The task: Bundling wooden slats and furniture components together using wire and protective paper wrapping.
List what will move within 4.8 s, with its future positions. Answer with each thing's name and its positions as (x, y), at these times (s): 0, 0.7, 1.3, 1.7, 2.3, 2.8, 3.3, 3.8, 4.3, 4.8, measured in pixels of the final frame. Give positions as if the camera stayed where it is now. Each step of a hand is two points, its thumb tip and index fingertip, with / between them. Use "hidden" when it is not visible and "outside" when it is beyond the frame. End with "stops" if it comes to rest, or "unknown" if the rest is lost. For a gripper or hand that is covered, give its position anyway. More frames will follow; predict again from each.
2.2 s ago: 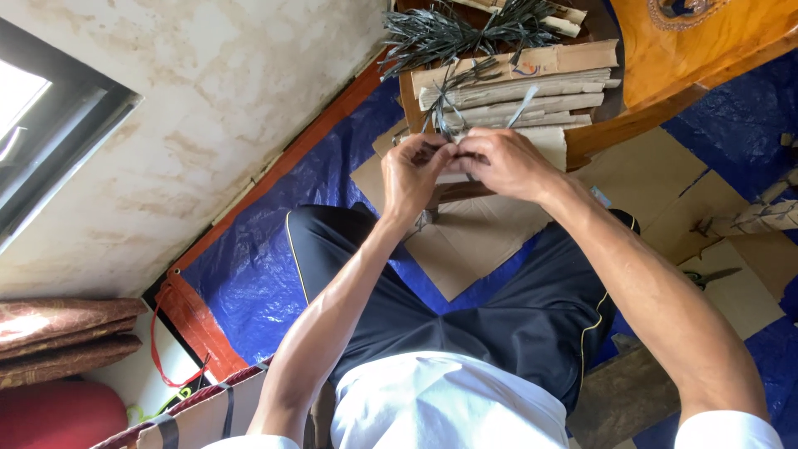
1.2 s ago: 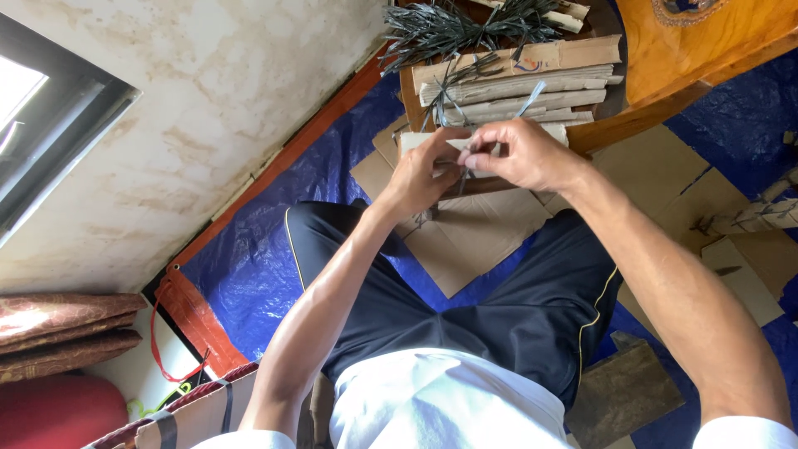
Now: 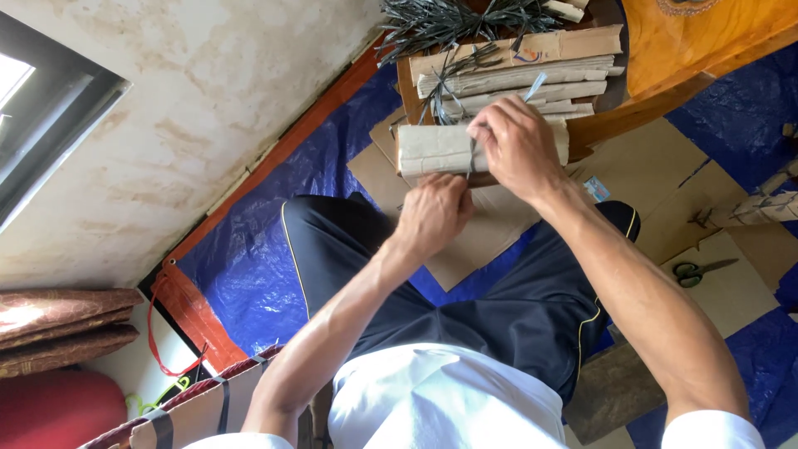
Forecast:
gray plastic tie strip: (473, 153) (476, 151) (476, 152) (475, 147) (474, 137) (475, 137) (479, 144) (478, 146) stops
left hand: (465, 196)/(457, 196) (467, 209)/(460, 208) (467, 179)/(462, 179) (475, 160)/(475, 144) (472, 177)/(475, 158) (470, 172)/(476, 160) (466, 172)/(476, 160) (467, 173)/(471, 162) (464, 173)/(466, 165) (457, 165)/(463, 153)
right hand: (472, 128)/(478, 130) (491, 129)/(505, 111) (473, 179)/(477, 175) (467, 178)/(476, 176) (478, 174)/(485, 175) (492, 168)/(491, 165) (478, 171)/(479, 166) (480, 173)/(479, 172) (472, 177)/(472, 172) (475, 178)/(481, 179)

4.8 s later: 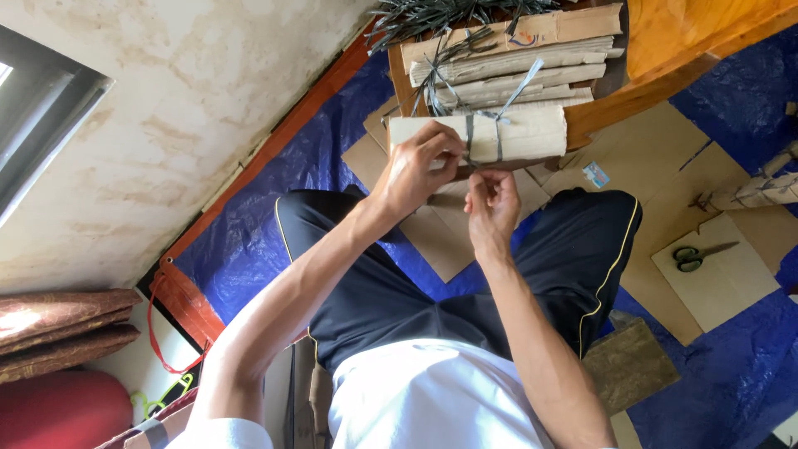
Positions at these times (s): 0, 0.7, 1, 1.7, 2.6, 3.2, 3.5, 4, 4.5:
small bunch of gray plastic ties: (438, 65) (438, 65) (435, 70) (469, 13) (504, 40) (510, 42) (511, 60) (533, 64) (533, 64)
gray plastic tie strip: hidden hidden hidden hidden hidden outside outside (457, 101) (419, 287)
left hand: (452, 164)/(458, 152) (456, 109)/(447, 116) (450, 109)/(442, 116) (446, 112)/(439, 121) outside/(456, 12) outside outside (452, 89)/(461, 87) (448, 173)/(431, 119)
right hand: (471, 176)/(478, 177) (526, 8)/(525, 8) (459, 54)/(440, 53) (497, 14)/(494, 6) (534, 46)/(539, 47) (533, 40)/(538, 45) (539, 66)/(554, 23) (479, 117)/(448, 123) (453, 231)/(451, 237)

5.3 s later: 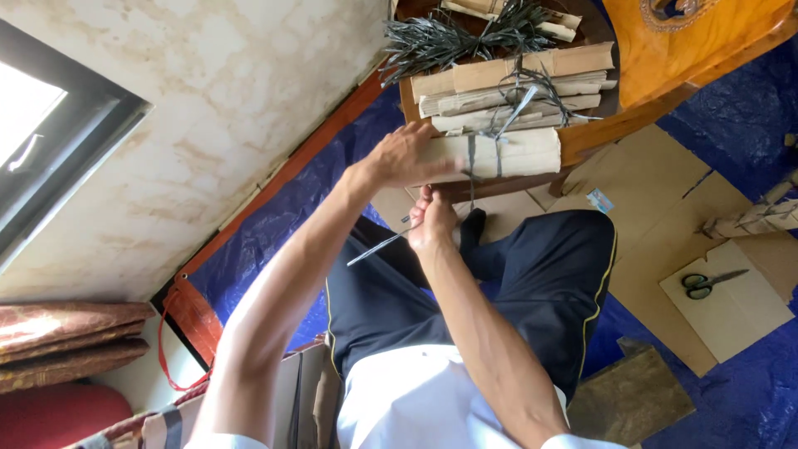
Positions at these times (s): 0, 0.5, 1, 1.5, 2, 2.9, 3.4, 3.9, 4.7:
gray plastic tie strip: (387, 243) (404, 250) (433, 185) (436, 158) (439, 177) (442, 188) (444, 178) (447, 160) (445, 158)
left hand: (454, 171)/(436, 133) (445, 132)/(449, 131) (439, 99)/(443, 86) (427, 168)/(433, 155) (430, 191)/(431, 183) (447, 189)/(444, 180) (438, 171)/(443, 185) (429, 198)/(438, 193) (428, 196)/(440, 197)
right hand: (435, 186)/(430, 189) (440, 182)/(435, 188) (434, 204)/(432, 197) (450, 183)/(444, 173) (453, 163)/(436, 166) (458, 189)/(454, 184) (455, 179)/(447, 178) (468, 144)/(473, 147) (449, 164)/(455, 161)

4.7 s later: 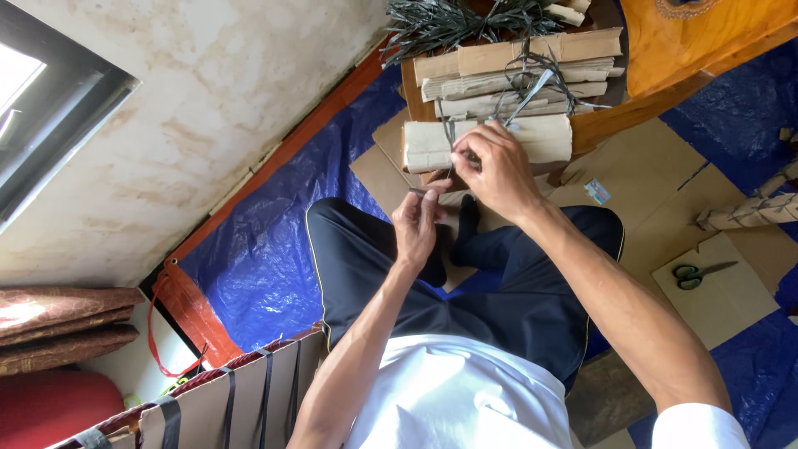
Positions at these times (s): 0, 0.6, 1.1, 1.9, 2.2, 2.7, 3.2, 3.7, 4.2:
small bunch of gray plastic ties: (540, 71) (540, 71) (540, 71) (540, 71) (540, 71) (540, 71) (540, 71) (535, 81) (517, 18)
gray plastic tie strip: (450, 152) (445, 152) (446, 155) (452, 159) (449, 156) (453, 136) stops
left hand: (431, 191)/(443, 192) (431, 150)/(431, 144) (437, 167)/(443, 135) (440, 160)/(447, 151) (440, 170)/(440, 157) (425, 143)/(425, 129) (456, 91)/(450, 96) (447, 98)/(443, 98) (452, 100)/(448, 95)
right hand: (454, 158)/(461, 156) (449, 161)/(444, 158) (448, 166)/(448, 160) (456, 165)/(460, 159) (459, 172)/(459, 164) (479, 166)/(485, 141) (539, 87)/(539, 88) (550, 113)/(570, 97) (531, 42)/(539, 37)

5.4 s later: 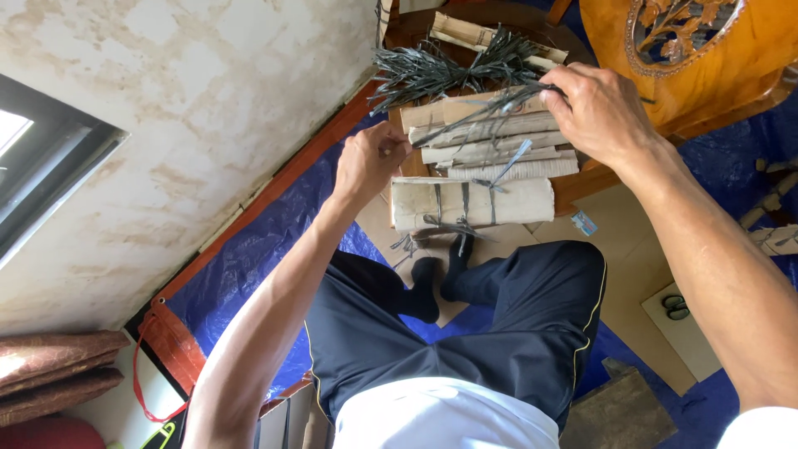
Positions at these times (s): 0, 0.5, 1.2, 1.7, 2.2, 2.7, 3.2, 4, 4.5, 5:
small bunch of gray plastic ties: (511, 100) (515, 98) (522, 86) (518, 101) stops
gray plastic tie strip: (430, 135) (437, 158) (318, 134) (437, 173) (546, 270) (484, 248) (479, 245) (523, 212) (517, 188) (520, 195)
left hand: (406, 146)/(403, 141) (410, 178)/(411, 172) (309, 149)/(309, 150) (409, 160)/(407, 152) (512, 206)/(507, 149) (506, 206)/(505, 155) (509, 145)/(482, 162) (530, 159)/(525, 152) (500, 198)/(507, 185) (514, 211)/(521, 197)
right hand: (544, 93)/(548, 87) (548, 90)/(553, 84) (546, 97)/(562, 66) (478, 188)/(473, 202) (564, 258)/(552, 256) (503, 199)/(500, 202) (484, 198)/(482, 203) (516, 233)/(511, 228) (530, 194)/(529, 184) (529, 189)/(513, 181)

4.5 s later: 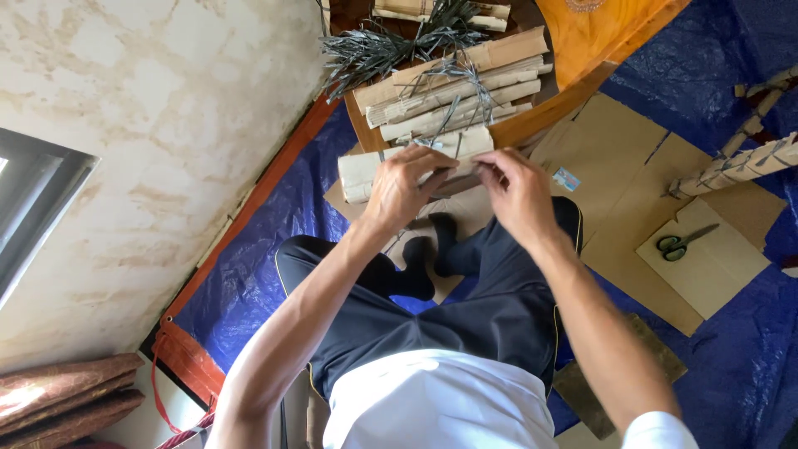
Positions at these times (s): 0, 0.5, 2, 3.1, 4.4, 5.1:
gray plastic tie strip: (464, 165) (467, 170) (495, 186) (475, 174) (472, 161) (471, 173)
left hand: (449, 176)/(453, 163) (462, 187)/(466, 172) (474, 183)/(462, 179) (465, 215)/(463, 214) (459, 165)/(466, 138) (465, 171)/(461, 149)
right hand: (479, 168)/(476, 159) (478, 163)/(462, 157) (488, 180)/(487, 175) (476, 150)/(484, 153) (473, 168)/(474, 168) (477, 171)/(480, 161)

